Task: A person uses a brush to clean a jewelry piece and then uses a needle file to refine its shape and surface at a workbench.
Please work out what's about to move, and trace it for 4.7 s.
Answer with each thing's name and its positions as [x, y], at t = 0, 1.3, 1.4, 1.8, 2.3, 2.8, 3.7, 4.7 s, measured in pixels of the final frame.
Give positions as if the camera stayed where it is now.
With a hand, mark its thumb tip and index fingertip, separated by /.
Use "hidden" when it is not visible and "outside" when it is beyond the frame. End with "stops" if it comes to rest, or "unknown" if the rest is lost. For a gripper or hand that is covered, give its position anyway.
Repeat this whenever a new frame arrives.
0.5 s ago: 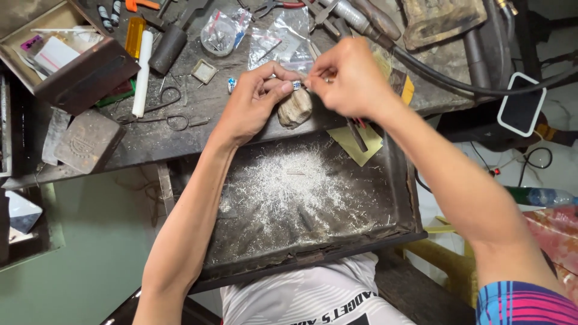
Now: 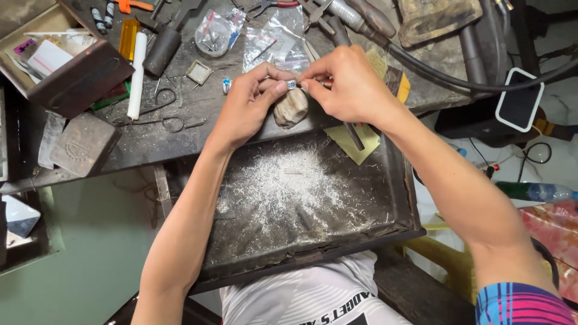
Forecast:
right hand: [301, 79]/[298, 84] [301, 81]/[301, 85] [300, 82]/[306, 93] [301, 81]/[302, 86] [304, 80]/[313, 94] [303, 82]/[298, 84] [303, 86]/[298, 88] [307, 83]/[311, 99]

